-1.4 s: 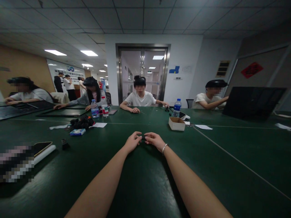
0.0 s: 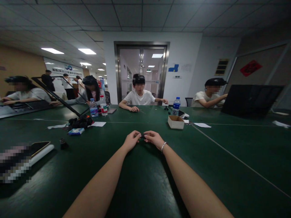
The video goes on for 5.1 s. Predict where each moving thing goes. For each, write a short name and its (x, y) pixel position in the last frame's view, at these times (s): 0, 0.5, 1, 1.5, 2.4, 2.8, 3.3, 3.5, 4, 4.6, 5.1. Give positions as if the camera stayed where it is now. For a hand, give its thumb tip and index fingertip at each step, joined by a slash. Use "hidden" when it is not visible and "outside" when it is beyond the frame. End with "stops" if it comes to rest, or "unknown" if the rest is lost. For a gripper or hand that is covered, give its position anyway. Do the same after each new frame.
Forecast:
small black charger block: (143, 136) (143, 136) (143, 136) (143, 136) (143, 136) (143, 137) (145, 138) (145, 139) hidden hidden (219, 144)
small black charger block: (64, 145) (64, 145) (64, 145) (64, 145) (64, 145) (64, 145) (64, 145) (64, 145) (64, 145) (65, 141) (65, 138)
left hand: (140, 135)/(141, 135) (141, 137)/(141, 135) (141, 137)/(141, 132) (140, 136)/(142, 135) (140, 134)/(141, 137) (140, 134)/(141, 137) (143, 138)/(141, 138) (144, 138)/(141, 139) (142, 139)/(141, 140) (73, 136)/(70, 129) (67, 138)/(66, 135)
right hand: (144, 136)/(144, 134) (145, 136)/(145, 133) (145, 136)/(145, 133) (145, 136)/(145, 133) (145, 137)/(145, 134) (144, 139)/(145, 135) (142, 141)/(142, 138) (142, 140)/(142, 139) (153, 135)/(154, 135) unknown

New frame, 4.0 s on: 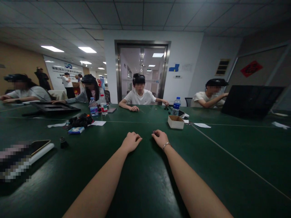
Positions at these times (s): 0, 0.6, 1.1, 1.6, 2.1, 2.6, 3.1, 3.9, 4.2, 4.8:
small black charger block: (64, 144) (65, 140) (65, 136) (62, 139) (63, 140) (63, 139) (65, 139) (115, 133) (139, 135) (134, 134)
left hand: (142, 139)/(141, 139) (73, 135)/(70, 128) (67, 136)/(66, 134) (70, 137)/(62, 135) (72, 138)/(63, 139) (72, 137)/(66, 138) (73, 136)/(68, 138) (118, 135)/(117, 133) (143, 136)/(141, 134) (140, 135)/(138, 133)

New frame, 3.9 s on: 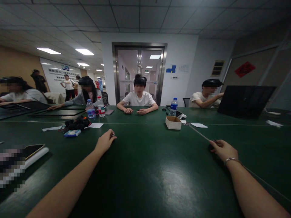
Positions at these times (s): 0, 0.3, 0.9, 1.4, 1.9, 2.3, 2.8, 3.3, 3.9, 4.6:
small black charger block: (112, 136) (136, 136) (131, 135) (141, 136) stops
left hand: (115, 137)/(114, 135) (140, 137)/(138, 136) (137, 136)/(135, 135) (138, 134)/(136, 133) (137, 133)/(137, 133) (136, 132)/(135, 135) (137, 132)/(135, 137) (138, 134)/(135, 137) (135, 131)/(134, 141) unknown
right hand: (209, 141)/(213, 144) (208, 142)/(212, 144) (171, 133)/(171, 132) (137, 139)/(139, 135) (139, 137)/(140, 133) (140, 136)/(140, 133) (141, 136)/(141, 132) (141, 135)/(141, 134) (140, 140)/(141, 135) (141, 136)/(142, 133)

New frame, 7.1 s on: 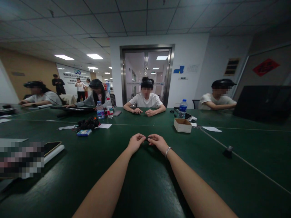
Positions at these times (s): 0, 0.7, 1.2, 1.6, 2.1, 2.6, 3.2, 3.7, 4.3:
small black charger block: (147, 139) (149, 139) (148, 139) (149, 139) (148, 138) (147, 139) (148, 138) (149, 137) (130, 134)
left hand: (146, 138)/(145, 138) (146, 138)/(146, 137) (146, 138)/(145, 136) (146, 139)/(146, 138) (145, 136)/(145, 140) (144, 134)/(145, 140) (145, 137)/(146, 137) (146, 134)/(146, 130) (131, 136)/(131, 129)

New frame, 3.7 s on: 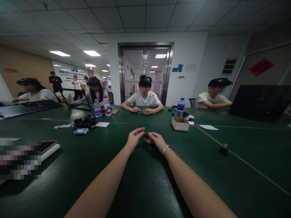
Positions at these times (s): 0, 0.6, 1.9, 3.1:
small black charger block: (147, 136) (127, 133) (72, 139) (73, 139)
left hand: (144, 133)/(144, 129) (129, 134)/(129, 127) (74, 140)/(74, 140) (76, 137)/(74, 138)
right hand: (148, 133)/(147, 135) (145, 137)/(144, 135) (145, 140)/(143, 138) (145, 140)/(143, 138)

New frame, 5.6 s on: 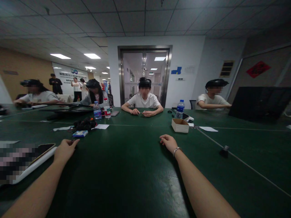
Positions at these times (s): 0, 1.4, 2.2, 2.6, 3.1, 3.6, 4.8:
small black charger block: (70, 143) hidden (150, 141) stops
left hand: (79, 139)/(72, 143) (146, 141)/(146, 140) (147, 141)/(145, 139) (148, 142)/(146, 140) (148, 141)/(146, 137) stops

